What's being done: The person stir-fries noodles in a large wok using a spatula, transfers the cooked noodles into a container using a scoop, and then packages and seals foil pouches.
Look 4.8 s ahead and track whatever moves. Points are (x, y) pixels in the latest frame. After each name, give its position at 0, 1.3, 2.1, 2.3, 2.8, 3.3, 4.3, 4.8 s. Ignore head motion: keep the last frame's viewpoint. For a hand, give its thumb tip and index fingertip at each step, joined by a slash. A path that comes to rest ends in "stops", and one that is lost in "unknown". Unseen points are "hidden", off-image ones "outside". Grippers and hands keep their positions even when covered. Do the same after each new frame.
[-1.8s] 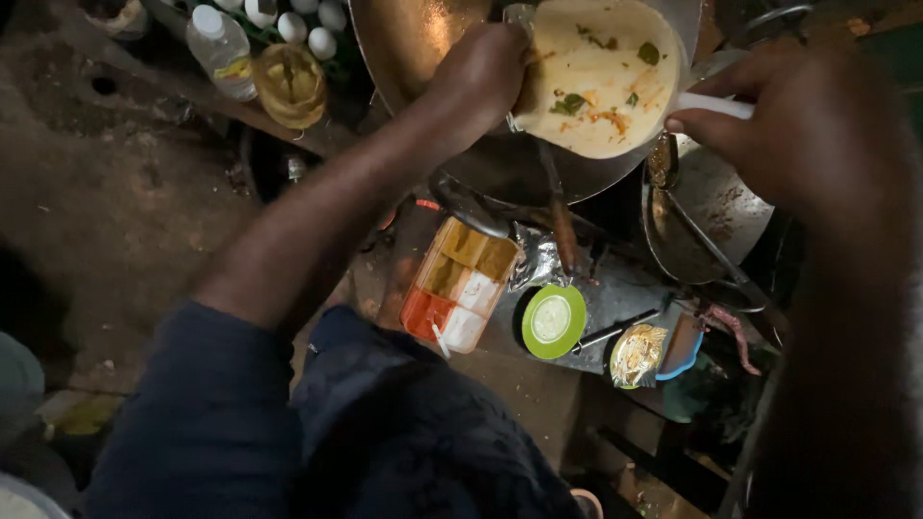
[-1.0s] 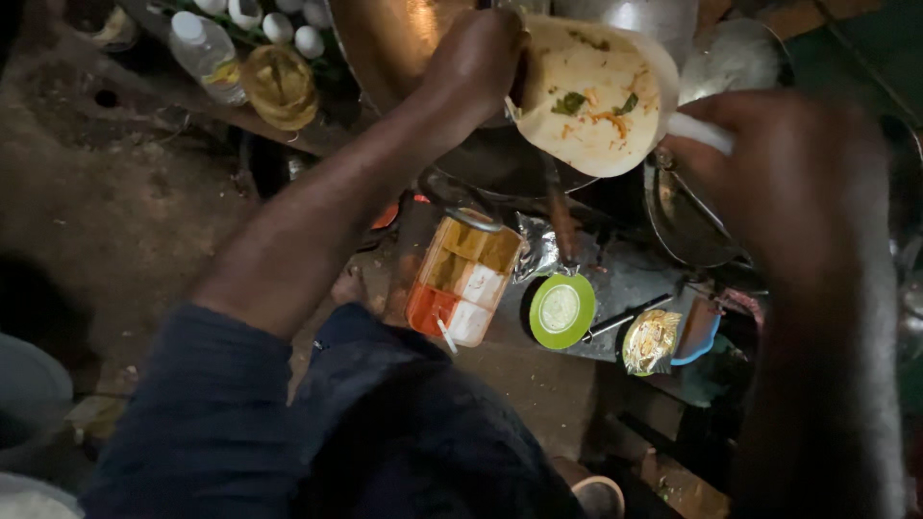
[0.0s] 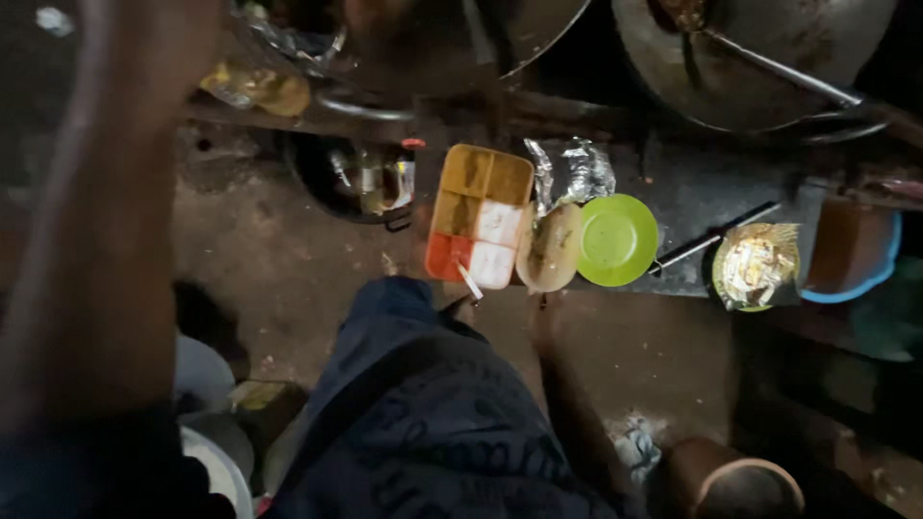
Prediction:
silver foil pouch: (296, 32) hidden outside outside outside outside (125, 93) (290, 387)
long metal spatula with wooden handle: (476, 29) (458, 39) outside outside outside outside (399, 32) (399, 32)
right hand: (534, 287)/(531, 286) (529, 52)/(539, 48) outside (466, 10)/outside (442, 13)/outside (451, 10)/(480, 7) (145, 40)/(184, 86) (384, 370)/(408, 398)

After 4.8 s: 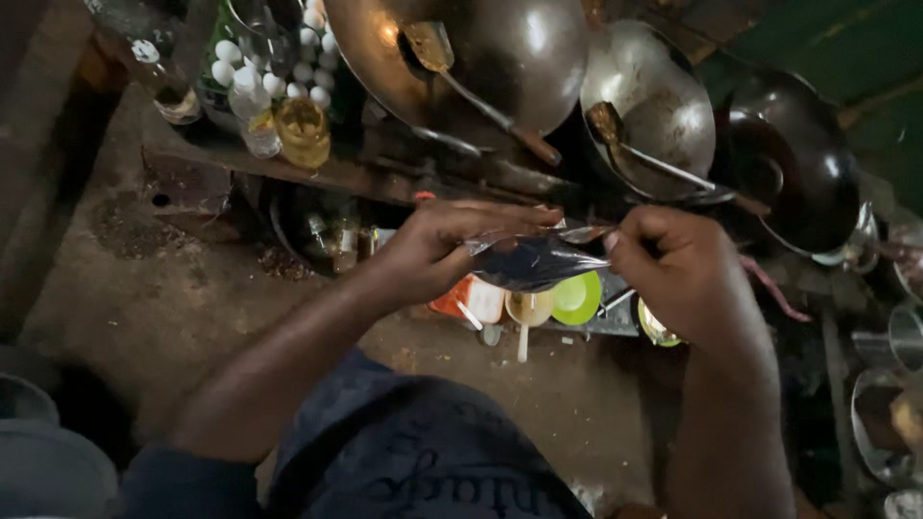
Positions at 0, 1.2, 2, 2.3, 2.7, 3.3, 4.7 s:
silver foil pouch: (534, 259) (178, 181) (41, 194) (69, 205) (72, 206) (68, 220) (449, 81)
left hand: (493, 243)/(542, 223) (5, 143)/(52, 93) (6, 148)/(60, 142) (23, 166)/(64, 131) (20, 161)/(77, 129) outside/(42, 147) outside/(432, 29)
right hand: (606, 238)/(619, 258) (300, 171)/(304, 163) (151, 161)/(138, 144) (183, 202)/(157, 179) (205, 221)/(172, 190) (204, 227)/(170, 210) (436, 101)/(438, 81)

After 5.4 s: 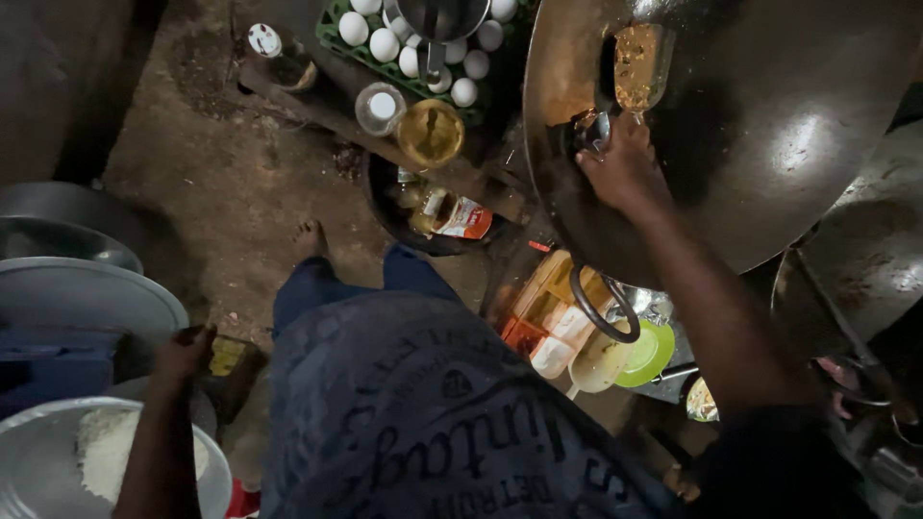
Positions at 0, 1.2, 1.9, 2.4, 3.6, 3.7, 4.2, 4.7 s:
silver foil pouch: (590, 134) (597, 128) (599, 129) (590, 154) outside outside outside outside
left hand: (217, 310)/(212, 313) (259, 309)/(239, 304) (254, 311)/(246, 305) (264, 284)/(251, 269) outside outside outside outside
right hand: (581, 158)/(614, 112) (582, 157)/(615, 115) (584, 153)/(609, 117) (588, 168)/(591, 144) outside outside outside outside

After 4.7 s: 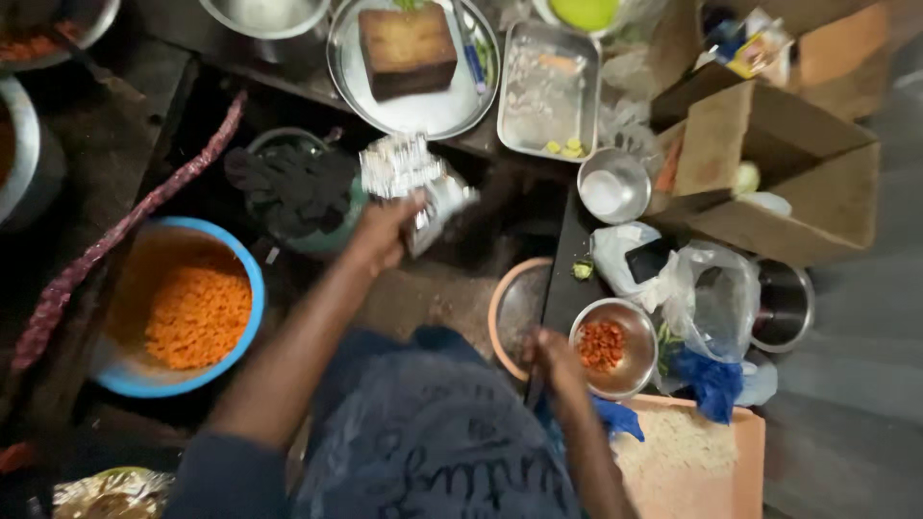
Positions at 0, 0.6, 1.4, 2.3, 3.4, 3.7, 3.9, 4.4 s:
silver foil pouch: (417, 185) outside outside stops
left hand: (421, 198)/(424, 188) (422, 60)/(419, 17) outside (267, 7)/(268, 18) outside outside outside (252, 23)/(262, 29)
right hand: (545, 336)/(533, 335) (535, 200)/(527, 207) (294, 4)/(293, 2) outside outside outside outside outside

